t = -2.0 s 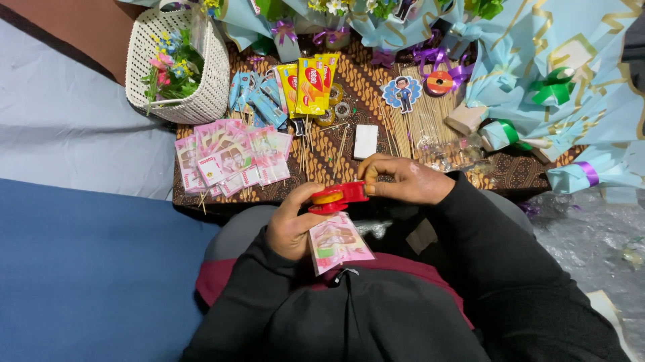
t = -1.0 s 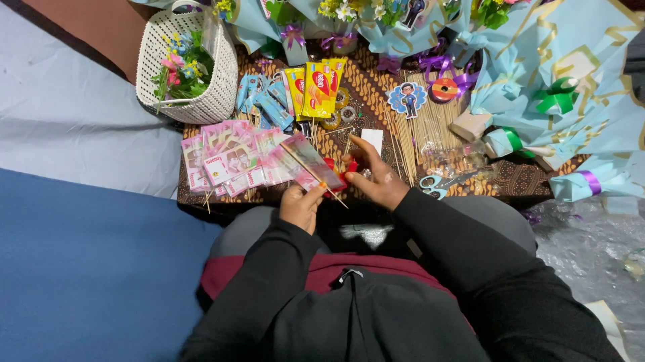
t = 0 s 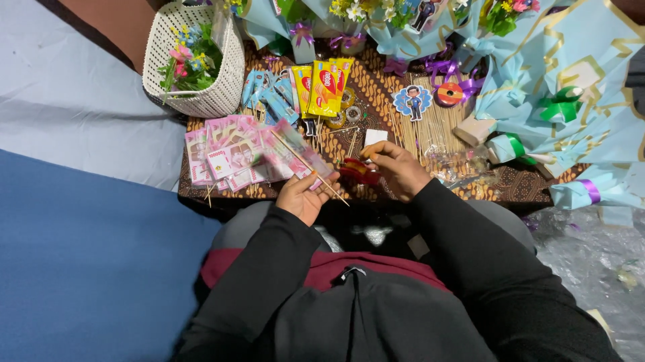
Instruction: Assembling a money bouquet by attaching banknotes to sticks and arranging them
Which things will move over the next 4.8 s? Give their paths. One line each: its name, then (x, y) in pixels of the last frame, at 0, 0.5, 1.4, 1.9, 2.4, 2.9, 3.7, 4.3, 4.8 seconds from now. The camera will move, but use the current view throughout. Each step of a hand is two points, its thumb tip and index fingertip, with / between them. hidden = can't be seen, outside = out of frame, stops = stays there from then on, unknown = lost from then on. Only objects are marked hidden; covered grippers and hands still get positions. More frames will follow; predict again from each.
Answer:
pink banknote on a stick: (297, 154) (301, 157) (286, 157) (286, 161) (302, 156) (330, 157) (332, 157) stops
left hand: (317, 172)/(315, 168) (322, 178)/(325, 163) (309, 177)/(314, 164) (307, 178)/(313, 167) (318, 181)/(314, 172) (338, 188)/(336, 192) (338, 190)/(338, 194) (334, 188)/(332, 200) (342, 188)/(334, 186)
right hand: (371, 157)/(367, 154) (355, 181)/(354, 178) (373, 163)/(362, 147) (359, 178)/(348, 170) (375, 164)/(376, 163) (343, 183)/(345, 180) (339, 184)/(343, 178) (333, 179)/(343, 155) (336, 190)/(338, 182)

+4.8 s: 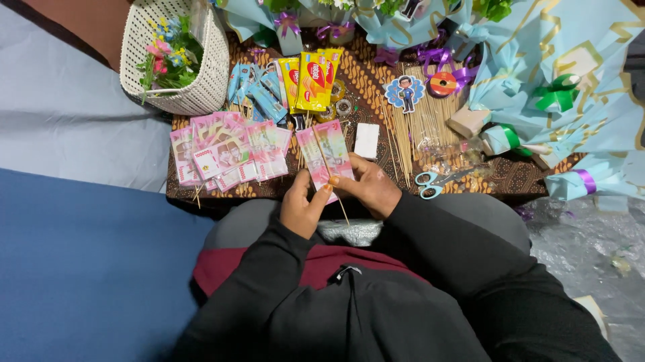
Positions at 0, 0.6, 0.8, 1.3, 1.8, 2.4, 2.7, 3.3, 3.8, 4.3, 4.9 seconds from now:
red tape dispenser: (351, 170) (351, 170) (351, 170) (351, 170) (351, 170) (347, 181) (352, 206) (351, 206) (345, 205) (343, 206) (319, 184)
pink banknote on a stick: (326, 157) (324, 160) (322, 162) (321, 165) (284, 154) (346, 204) (363, 233) (369, 241) (366, 237) (354, 237) (305, 194)
left hand: (333, 187)/(326, 185) (327, 183)/(326, 184) (331, 185)/(328, 184) (321, 185)/(320, 171) (298, 170)/(291, 164) (334, 211)/(334, 203) (334, 218)/(345, 219) (338, 220)/(345, 223) (335, 216)/(341, 220) (336, 218)/(340, 219) (321, 209)/(313, 191)
right hand: (328, 189)/(330, 180) (329, 188)/(328, 179) (328, 189)/(328, 180) (329, 187)/(326, 180) (375, 147)/(381, 154) (352, 187)/(351, 165) (362, 221)/(351, 181) (373, 202)/(362, 193) (369, 200)/(372, 197) (375, 194)/(376, 194) (368, 174)/(365, 150)

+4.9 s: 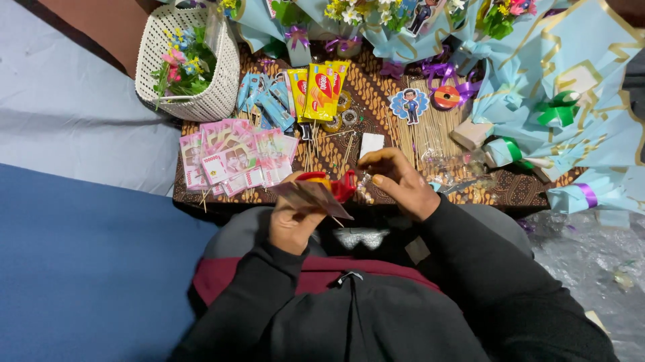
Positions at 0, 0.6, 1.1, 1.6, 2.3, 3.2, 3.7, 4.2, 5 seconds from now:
red tape dispenser: (329, 186) (345, 168) stops
pink banknote on a stick: (311, 199) (316, 174) (313, 172) (320, 177) (301, 191) (299, 192) (292, 190) (317, 175) (329, 181)
left hand: (327, 214)/(320, 197) (324, 192)/(320, 190) (322, 192)/(320, 189) (318, 188)/(317, 178) (303, 193)/(302, 189) (301, 193)/(304, 191) (291, 189)/(296, 186) (314, 188)/(313, 177) (336, 199)/(337, 188)
right hand: (373, 181)/(371, 158) (356, 179)/(354, 147) (333, 195)/(342, 153) (331, 201)/(334, 162) (346, 187)/(346, 187) (354, 177)/(348, 157) (347, 187)/(338, 181) (354, 184)/(358, 184) (337, 189)/(345, 188)

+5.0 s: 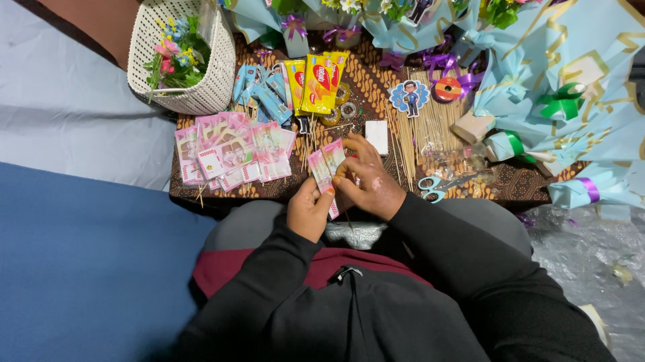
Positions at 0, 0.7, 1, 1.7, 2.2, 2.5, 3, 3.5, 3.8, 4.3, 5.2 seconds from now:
pink banknote on a stick: (329, 173) (327, 176) (330, 181) (337, 186) (344, 196) (293, 165) (313, 131) (358, 80) (353, 90) (351, 83) (351, 83)
left hand: (335, 191)/(337, 180) (325, 184)/(324, 186) (326, 184)/(326, 182) (330, 188)/(328, 190) (340, 195)/(335, 200) (280, 163)/(276, 167) (249, 164)/(247, 148) (265, 162)/(261, 149) (251, 162)/(248, 150) (268, 174)/(262, 160) (211, 156)/(210, 148)
right hand: (336, 181)/(344, 180) (330, 186)/(331, 181) (333, 194)/(335, 190) (332, 184)/(330, 177) (338, 163)/(344, 173) (325, 205)/(321, 217) (344, 179)/(341, 184) (362, 118)/(367, 122) (356, 131)/(367, 137) (379, 172)/(381, 168) (355, 182)/(358, 174)

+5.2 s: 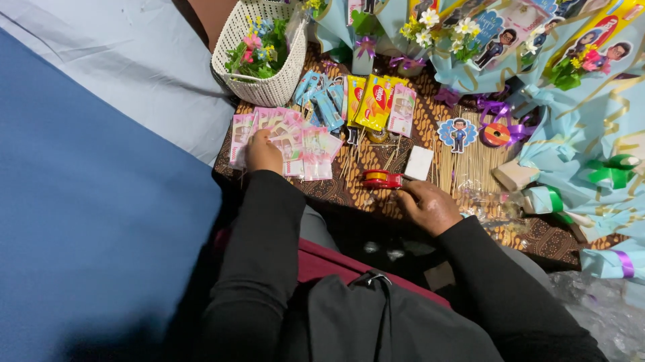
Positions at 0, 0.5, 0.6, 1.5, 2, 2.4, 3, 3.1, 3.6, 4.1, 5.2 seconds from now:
pink banknote in a clear sleeve: (279, 148) (282, 150) (287, 154) (353, 160) (404, 162) (397, 194) (386, 184) (385, 184) (392, 187) (378, 176) (391, 188)
clear plastic scrap: (402, 197) (402, 197) (402, 197) (402, 197) (402, 197) hidden hidden hidden hidden (418, 195) (502, 230)
left hand: (269, 143)/(270, 135) (257, 147)/(247, 142) (262, 146)/(260, 147) (322, 158)/(321, 160) (333, 153)/(344, 157) (384, 189)/(384, 176) (371, 181)/(368, 169) (372, 184)/(370, 172) (375, 188)/(372, 175) (364, 175)/(359, 161) (375, 182)/(373, 175)
right hand: (401, 195)/(404, 189) (323, 196)/(320, 171) (322, 193)/(317, 167) (364, 152)/(362, 153) (420, 161)/(416, 158) (401, 212)/(396, 208) (405, 212)/(409, 202) (403, 211)/(408, 200) (408, 208)/(412, 205) (439, 205)/(440, 203) (506, 236)/(511, 238)

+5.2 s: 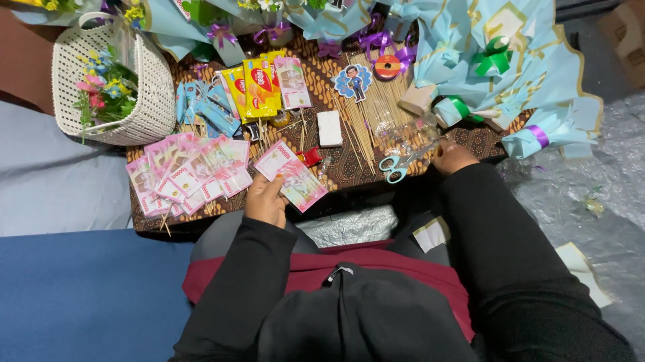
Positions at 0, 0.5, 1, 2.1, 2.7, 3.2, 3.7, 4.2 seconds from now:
pink banknote in a clear sleeve: (291, 176) (298, 177) (320, 184) (323, 210) (315, 199) stops
left hand: (279, 176)/(275, 169) (285, 178)/(282, 171) (310, 182)/(305, 169) (322, 202)/(323, 188) (307, 190)/(308, 181) stops
right hand: (435, 155)/(442, 153) (440, 150)/(441, 148) (366, 156)/(366, 153) (342, 145)/(342, 142) (406, 140)/(406, 137) (433, 153)/(439, 149) (453, 137)/(455, 137) (427, 176)/(423, 163)

